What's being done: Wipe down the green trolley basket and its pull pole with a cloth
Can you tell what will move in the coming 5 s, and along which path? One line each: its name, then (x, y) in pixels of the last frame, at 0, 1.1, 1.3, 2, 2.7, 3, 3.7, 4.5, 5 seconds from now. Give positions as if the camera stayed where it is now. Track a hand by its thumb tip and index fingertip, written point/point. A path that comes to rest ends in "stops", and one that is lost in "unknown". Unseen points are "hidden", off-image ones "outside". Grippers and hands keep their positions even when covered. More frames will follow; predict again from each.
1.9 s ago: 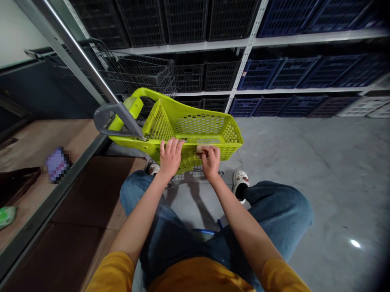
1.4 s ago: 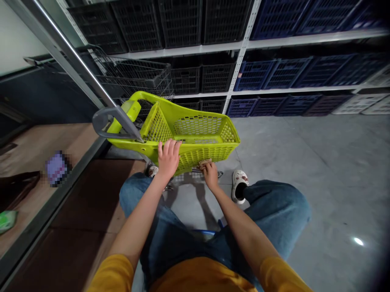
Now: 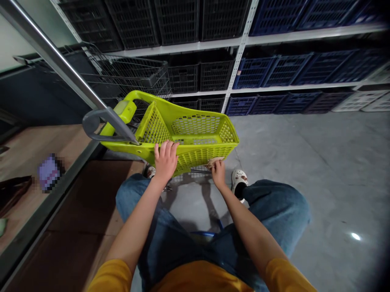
green shopping trolley with pole: (173, 135) (175, 134) (173, 133) (172, 135) (172, 134) (172, 134) (172, 135) (174, 136) (181, 140)
small beige cloth: (215, 161) (232, 148) (225, 154) (189, 166) (187, 159) (231, 151) (229, 141) (218, 146) (236, 155)
right hand: (214, 168)/(212, 167) (234, 152)/(233, 147) (225, 160)/(225, 158) (192, 171)/(190, 171) (185, 167)/(182, 168) (236, 154)/(237, 150) (231, 147)/(227, 139) (220, 148)/(218, 143) (238, 158)/(236, 152)

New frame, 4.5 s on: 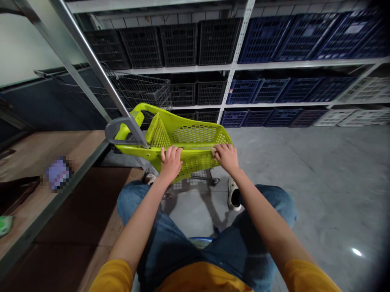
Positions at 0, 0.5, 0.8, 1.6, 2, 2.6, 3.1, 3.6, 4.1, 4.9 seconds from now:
green shopping trolley with pole: (177, 142) (182, 145) (184, 147) (178, 149) stops
small beige cloth: (215, 151) (231, 160) (228, 170) (192, 190) (217, 174) (196, 180) (203, 176) (220, 161) (196, 181) (206, 185)
left hand: (181, 161)/(182, 150) (180, 163)/(181, 152) (177, 164)/(177, 152) (179, 186)/(186, 178) (198, 197)/(194, 186) (185, 189)/(185, 185) (186, 189)/(184, 186) (187, 189)/(185, 186) (187, 189)/(186, 186) (187, 190)/(191, 189)
right hand: (217, 153)/(215, 149) (233, 162)/(231, 157) (230, 171)/(229, 169) (194, 193)/(191, 187) (219, 179)/(214, 173) (200, 191)/(194, 185) (204, 185)/(200, 181) (226, 167)/(221, 165) (199, 194)/(193, 189) (204, 194)/(201, 192)

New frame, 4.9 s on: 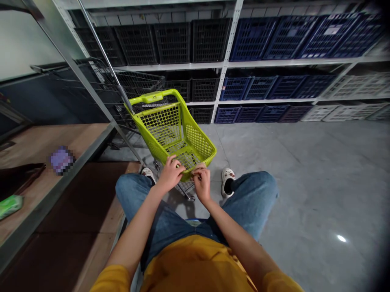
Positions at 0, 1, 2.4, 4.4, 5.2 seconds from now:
small beige cloth: (199, 169) (190, 184) (202, 168) (203, 170) (202, 174)
left hand: (181, 173)/(185, 172) (181, 172)/(185, 171) (191, 172)/(190, 171) stops
right hand: (197, 176)/(194, 174) (191, 186)/(188, 188) (205, 170)/(205, 167) (205, 170)/(206, 171) (205, 168)/(207, 170)

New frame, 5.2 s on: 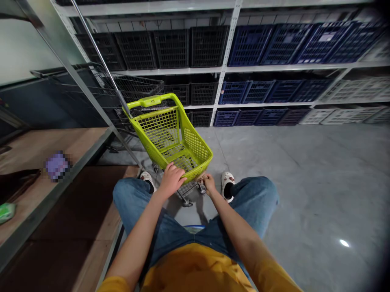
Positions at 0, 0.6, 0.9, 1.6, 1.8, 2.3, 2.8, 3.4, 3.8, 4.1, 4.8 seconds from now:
small beige cloth: (201, 179) (207, 168) (200, 175) (196, 178) (201, 171) (185, 182) (198, 175) (210, 167) (189, 182) (209, 170) (189, 181)
left hand: (186, 178)/(184, 177) (183, 178)/(181, 177) (182, 178)/(180, 177) (182, 179)/(181, 177) (183, 179)/(181, 177) (180, 176)/(180, 178) (182, 175)/(183, 177) (182, 175)/(182, 177) (181, 176)/(181, 177) (180, 180)/(181, 175) (178, 176)/(177, 176)
right hand: (204, 173)/(206, 175) (207, 169)/(208, 169) (205, 171)/(204, 171) (197, 181)/(197, 180) (204, 171)/(204, 168) (187, 188)/(185, 186) (196, 179)/(196, 178) (212, 171)/(211, 168) (189, 186)/(188, 186) (208, 175)/(209, 174) (194, 181)/(194, 180)

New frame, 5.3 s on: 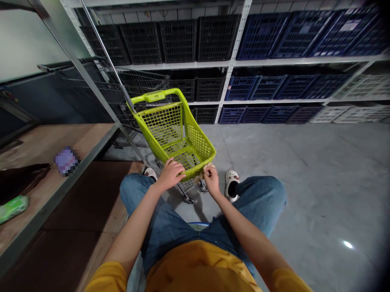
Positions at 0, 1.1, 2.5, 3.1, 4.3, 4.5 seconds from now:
green shopping trolley with pole: (174, 135) (175, 152) (190, 167) (199, 167) (193, 161) (193, 162)
small beige cloth: (206, 170) (212, 166) (207, 138) (218, 132) (174, 119) (174, 118)
left hand: (186, 175)/(183, 174) (185, 198)/(185, 199) (165, 146)/(169, 142) (174, 142)/(176, 139) (161, 140)/(152, 131) (162, 138)/(154, 131)
right hand: (208, 171)/(208, 170) (216, 170)/(216, 176) (208, 144)/(207, 145) (220, 137)/(217, 136) (161, 126)/(155, 120) (181, 123)/(174, 117)

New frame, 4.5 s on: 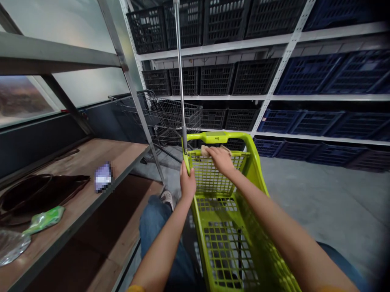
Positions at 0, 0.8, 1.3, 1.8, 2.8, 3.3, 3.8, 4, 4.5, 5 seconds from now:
small beige cloth: (207, 150) (216, 152) (239, 150) (225, 151) (215, 162) (204, 150) (204, 191) (206, 176) (209, 180) (221, 154)
left hand: (191, 169)/(184, 160) (194, 167)/(189, 160) (196, 167)/(192, 160) (195, 167)/(191, 160) (198, 166)/(193, 159) stops
right hand: (214, 157)/(206, 149) (199, 153)/(197, 149) (240, 153)/(237, 150) (212, 155)/(208, 149) (203, 166)/(198, 162) (206, 158)/(201, 153) (204, 194)/(203, 194) (207, 178)/(204, 178) (209, 186)/(206, 184) (223, 159)/(219, 156)

